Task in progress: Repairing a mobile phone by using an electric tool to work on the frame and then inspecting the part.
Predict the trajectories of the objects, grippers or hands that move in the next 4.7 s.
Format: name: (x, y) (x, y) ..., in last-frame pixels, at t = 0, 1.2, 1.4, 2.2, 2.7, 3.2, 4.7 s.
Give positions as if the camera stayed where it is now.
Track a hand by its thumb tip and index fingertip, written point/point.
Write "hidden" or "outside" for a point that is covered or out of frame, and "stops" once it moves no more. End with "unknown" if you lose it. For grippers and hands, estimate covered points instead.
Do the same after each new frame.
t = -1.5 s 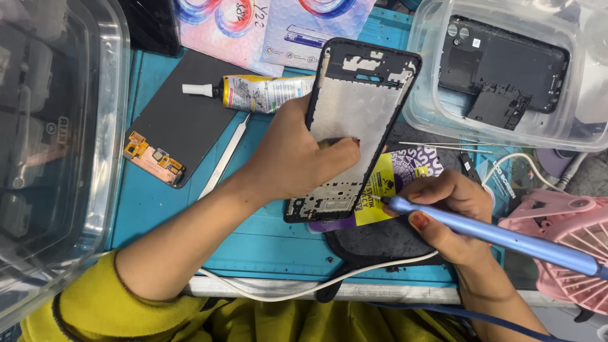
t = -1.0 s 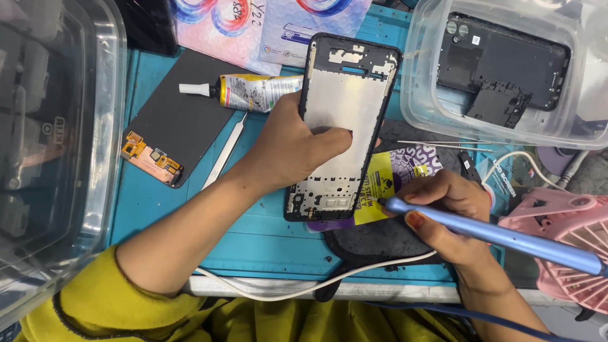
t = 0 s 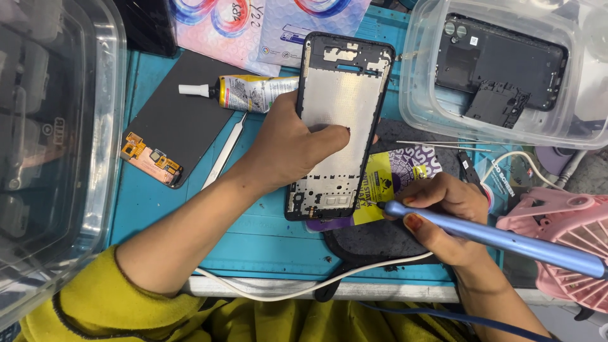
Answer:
black and silver phone frame: (339, 126) (339, 125) (339, 125) (331, 134) (330, 136) (333, 135) (337, 144)
blue electric rotary tool: (494, 237) (494, 238) (494, 239) (489, 246) stops
left hand: (341, 133)/(332, 138) (342, 131)/(342, 131) (340, 131)/(346, 128) (336, 134)/(333, 143) (337, 134)/(333, 144) (339, 137)/(332, 148) (345, 147)/(346, 147)

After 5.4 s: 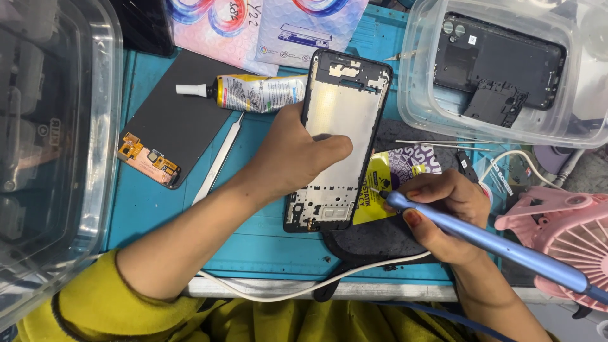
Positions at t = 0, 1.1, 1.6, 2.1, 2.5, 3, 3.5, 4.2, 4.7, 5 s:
black and silver phone frame: (337, 141) (342, 142) (343, 144) (346, 147) (346, 148) stops
blue electric rotary tool: (486, 239) (493, 237) (495, 236) stops
left hand: (341, 144)/(334, 145) (348, 151)/(357, 136) (349, 153)/(358, 142) (349, 156)/(350, 152) (350, 157)/(355, 148) (353, 156)/(360, 149) (351, 159)/(347, 158) (351, 160)/(337, 158) stops
right hand: (409, 211)/(420, 201) (418, 206)/(429, 199) (422, 207)/(432, 197) (423, 202)/(434, 193) (430, 198)/(440, 187) (426, 203)/(437, 194) (429, 203)/(439, 194) (432, 197)/(445, 186) stops

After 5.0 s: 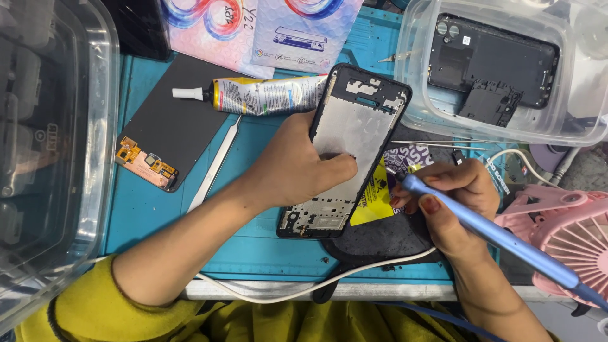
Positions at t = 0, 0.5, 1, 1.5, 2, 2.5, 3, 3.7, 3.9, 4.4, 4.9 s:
black and silver phone frame: (344, 151) (339, 153) (311, 164) (310, 165) (309, 164) (311, 165) (311, 162) (308, 162) (310, 163) (314, 167) (314, 173)
blue electric rotary tool: (490, 231) (493, 229) (464, 254) (447, 246) (449, 247) (445, 250) (442, 253) (437, 255) (436, 257) (446, 258) (421, 238)
left hand: (346, 160)/(337, 161) (343, 162)/(327, 160) (322, 161)/(319, 164) (322, 164)/(317, 165) (322, 165)/(314, 165) (324, 165)/(310, 163) (324, 163)/(305, 161) (322, 161)/(303, 158) (324, 164)/(305, 161) (331, 166)/(335, 120) (378, 159)/(387, 110)
right hand: (425, 196)/(440, 188) (441, 192)/(461, 178) (404, 214)/(422, 200) (387, 211)/(405, 197) (390, 211)/(407, 195) (387, 214)/(405, 197) (383, 218)/(402, 201) (375, 220)/(395, 208) (372, 221)/(388, 210) (397, 220)/(423, 205) (390, 186)/(404, 180)

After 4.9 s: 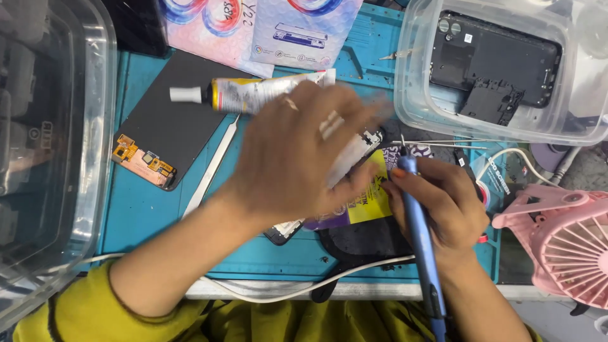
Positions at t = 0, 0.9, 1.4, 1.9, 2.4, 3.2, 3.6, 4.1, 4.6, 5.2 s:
blue electric rotary tool: (420, 235) (409, 231) (440, 263) (467, 276) (477, 275) (491, 274) (476, 275) (473, 276) (498, 286) (516, 270)
left hand: (377, 155)/(386, 105) (406, 283)/(436, 288) (383, 179)/(410, 145) (376, 183)/(382, 185) (358, 189)/(360, 190) (375, 203)/(388, 194) (350, 195)/(357, 191) (345, 199)/(350, 189) (301, 144)/(300, 139) (301, 128)/(281, 139)
right hand: (389, 183)/(402, 176) (378, 186)/(382, 172) (393, 222)/(402, 210) (402, 237)/(417, 222) (415, 246)/(419, 232) (426, 241)/(435, 227) (413, 245)/(416, 231) (412, 247)/(413, 234) (439, 258)/(443, 243) (473, 246)/(447, 247)

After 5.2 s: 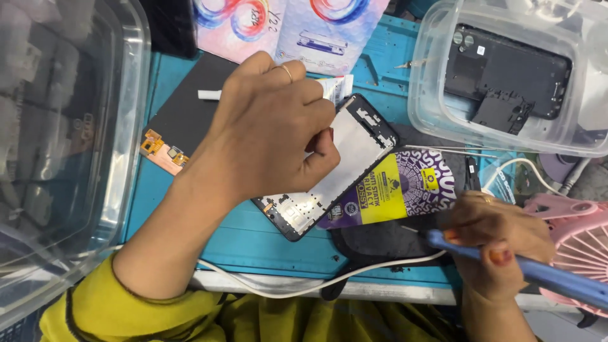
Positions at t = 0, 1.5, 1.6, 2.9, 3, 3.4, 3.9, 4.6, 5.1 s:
black and silver phone frame: (324, 167) (326, 173) (325, 170) (336, 164) (336, 165) (315, 177) (314, 178) stops
blue electric rotary tool: (527, 271) (590, 243) (580, 216) (569, 270) (562, 269) (530, 235) (525, 226) (527, 221) (528, 217)
left hand: (323, 128)/(303, 138) (352, 162)/(310, 132) (359, 177)/(313, 134) (350, 163)/(368, 110) (347, 163)/(382, 119) (365, 187)/(366, 141) (365, 194)/(364, 147) (366, 195)/(362, 153) (367, 200)/(362, 154)
right hand: (486, 246)/(459, 248) (529, 268)/(539, 228) (559, 264)/(538, 217) outside outside/(551, 233) (466, 201)/(487, 203) (467, 192)/(483, 197) (472, 195)/(482, 199) (476, 196)/(485, 197)

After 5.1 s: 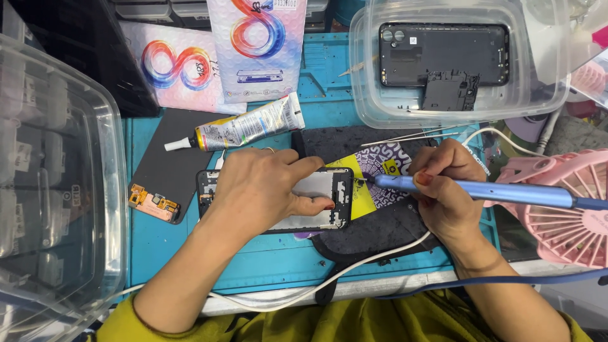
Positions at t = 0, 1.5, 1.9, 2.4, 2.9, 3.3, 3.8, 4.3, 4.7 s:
black and silver phone frame: (275, 200) (274, 203) (276, 203) (301, 214) (275, 146) (246, 137) (228, 136) (226, 139) (229, 142)
blue electric rotary tool: (473, 190) (476, 197) (477, 200) (436, 242) (428, 205) (433, 239) (416, 260) (407, 265) (405, 272)
left hand: (331, 205)/(317, 165) (331, 206)/(316, 168) (332, 206)/(315, 168) (362, 237)/(350, 147) (261, 178)/(298, 99) (223, 128)/(281, 100) (212, 150)/(273, 100) (203, 149)/(265, 107) (202, 146)/(263, 105)
right hand: (423, 181)/(432, 180) (419, 190)/(430, 188) (420, 196)/(430, 192) (366, 229)/(383, 208) (359, 190)/(398, 162) (396, 222)/(401, 174) (368, 232)/(376, 214) (366, 240)/(374, 220) (361, 249)/(367, 230)

